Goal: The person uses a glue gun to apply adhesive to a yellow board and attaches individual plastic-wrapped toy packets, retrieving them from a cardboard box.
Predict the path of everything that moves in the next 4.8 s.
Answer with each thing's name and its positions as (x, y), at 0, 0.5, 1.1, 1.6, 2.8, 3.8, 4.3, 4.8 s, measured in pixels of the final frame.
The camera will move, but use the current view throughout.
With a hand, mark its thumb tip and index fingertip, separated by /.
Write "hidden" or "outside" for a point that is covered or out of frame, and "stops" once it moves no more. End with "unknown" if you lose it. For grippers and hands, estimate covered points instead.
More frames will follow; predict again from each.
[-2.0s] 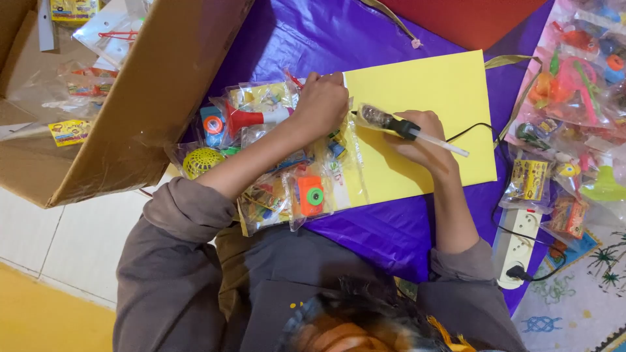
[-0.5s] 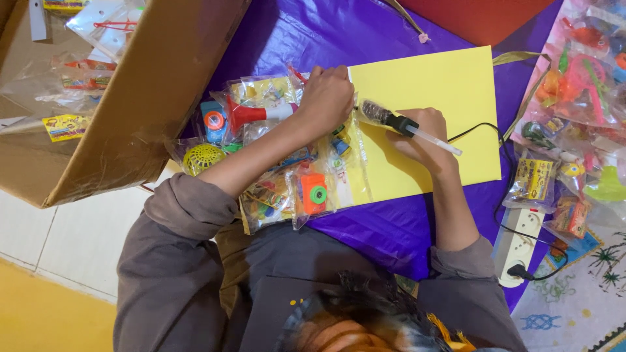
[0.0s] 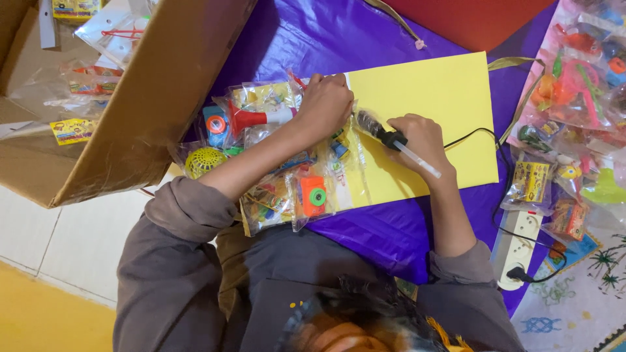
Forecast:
black hot glue gun: (381, 133) (393, 133) (405, 134) (412, 132) (392, 136) (472, 103) (399, 119) (395, 141)
left hand: (347, 104)/(342, 107) (350, 115)/(346, 115) (347, 114)/(349, 108) (346, 119)/(351, 110) (333, 135)/(334, 130) (348, 114)/(345, 107) (315, 173)/(308, 176) (322, 185)/(319, 193)
right hand: (393, 151)/(392, 142) (406, 151)/(397, 147) (402, 149)/(409, 151) (409, 152)/(407, 147) (384, 161)/(373, 161) (446, 119)/(451, 112) (406, 146)/(415, 119) (317, 222)/(315, 207)

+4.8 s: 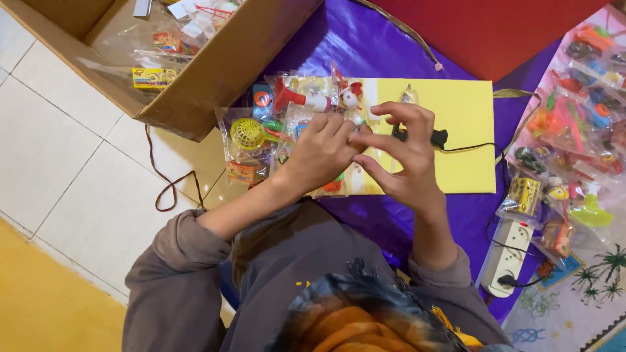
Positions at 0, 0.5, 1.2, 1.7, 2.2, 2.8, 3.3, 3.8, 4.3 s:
left hand: (354, 133)/(349, 143) (361, 130)/(353, 144) (364, 124)/(398, 107) (354, 127)/(383, 111) (337, 115)/(351, 82) (325, 106)/(366, 73) (327, 104)/(376, 79) (346, 101)/(381, 73) (352, 124)/(350, 111)
right hand: (350, 152)/(352, 136) (363, 135)/(367, 132) (390, 129)/(393, 129) (386, 125)/(386, 142) (353, 139)/(330, 118) (347, 156)/(323, 131) (362, 147)/(343, 121) (361, 135)/(374, 120) (366, 130)/(369, 124)

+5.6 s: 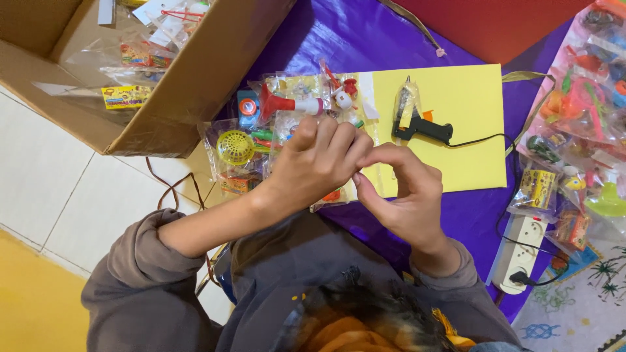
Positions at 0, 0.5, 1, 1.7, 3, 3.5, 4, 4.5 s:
left hand: (359, 144)/(343, 143) (364, 144)/(350, 146) (368, 145)/(349, 143) (368, 150)/(351, 146) (370, 146)/(351, 146) (365, 152)/(349, 152) (373, 161)/(359, 155) (377, 167)/(364, 154)
right hand: (356, 173)/(364, 163) (363, 172)/(367, 161) (363, 173)/(377, 160) (364, 169)/(374, 160) (386, 157)/(379, 158) (367, 165)/(372, 158) (375, 169)/(379, 168) (384, 176)/(381, 177)

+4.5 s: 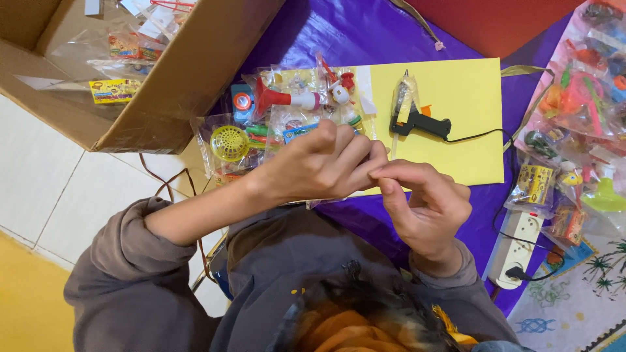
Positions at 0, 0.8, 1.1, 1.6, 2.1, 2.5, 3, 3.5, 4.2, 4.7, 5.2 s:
black hot glue gun: (412, 112) (412, 112) (412, 112) (412, 112) (412, 112) (408, 111) (444, 117) (431, 129) (402, 128) (400, 126) (399, 131)
left hand: (375, 164)/(362, 150) (343, 135)/(345, 141) (359, 134)/(356, 142) (359, 140)/(360, 152) (359, 111)/(347, 124) (357, 113)/(359, 104) (353, 96)/(360, 99) (355, 103)/(355, 108) (346, 100)/(349, 107) (342, 103)/(348, 107) (362, 102)/(363, 103)
right hand: (382, 173)/(379, 174) (362, 157)/(359, 162) (402, 171)/(385, 188) (384, 182)/(395, 179) (434, 149)/(439, 122) (421, 138)/(423, 94) (428, 137)/(432, 123) (419, 141)/(423, 136) (405, 138)/(405, 129) (407, 143)/(404, 126) (408, 146)/(403, 131)

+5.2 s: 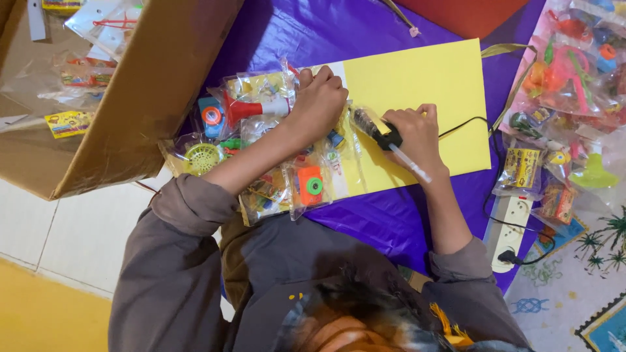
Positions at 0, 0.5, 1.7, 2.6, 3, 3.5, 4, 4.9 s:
black hot glue gun: (378, 129) (373, 139) (405, 134) (430, 165) stops
left hand: (338, 100)/(339, 101) (338, 110)/(340, 112) (337, 115)/(342, 112) (335, 130)/(339, 127) (344, 157)/(347, 123) (338, 143)/(345, 126) (337, 147)/(342, 127) (370, 166)/(402, 150)
right hand: (389, 141)/(383, 127) (382, 137)/(389, 131) (401, 148)/(410, 130) (448, 154)/(447, 125) (347, 145)/(341, 112) (347, 141)/(337, 107) (348, 157)/(338, 123) (383, 185)/(382, 149)

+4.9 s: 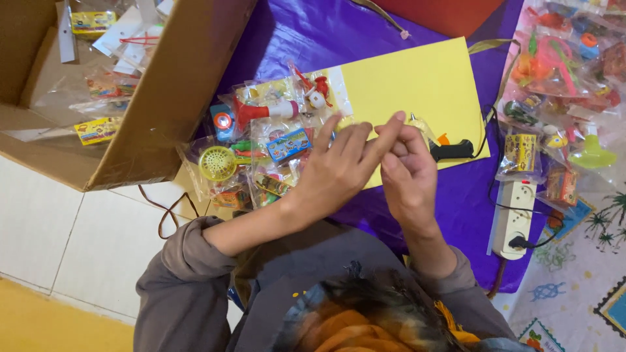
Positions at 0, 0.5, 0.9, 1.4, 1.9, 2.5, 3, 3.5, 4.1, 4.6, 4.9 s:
open cardboard box of toy packets: (110, 78) (110, 78) (110, 78) (110, 78) (110, 78) (110, 78) (110, 78) (110, 78) (85, 96) (130, 87) (138, 86)
left hand: (372, 141)/(400, 121) (362, 151)/(399, 141) (348, 159)/(398, 146) (338, 158)/(386, 145) (329, 167)/(343, 147) (310, 130)/(299, 144) (239, 113)/(233, 92) (51, 171)/outside (105, 170)/(14, 161) (137, 183)/(33, 161) (151, 189)/(49, 168)
right hand: (386, 157)/(382, 127) (357, 189)/(355, 171) (355, 202)/(353, 190) (337, 190)/(335, 183) (316, 191)/(313, 171) (385, 162)/(380, 154) (360, 149)/(358, 123) (337, 129)/(326, 100) (210, 67)/(165, 43) (255, 70)/(225, 56) (278, 40)/(253, 29)

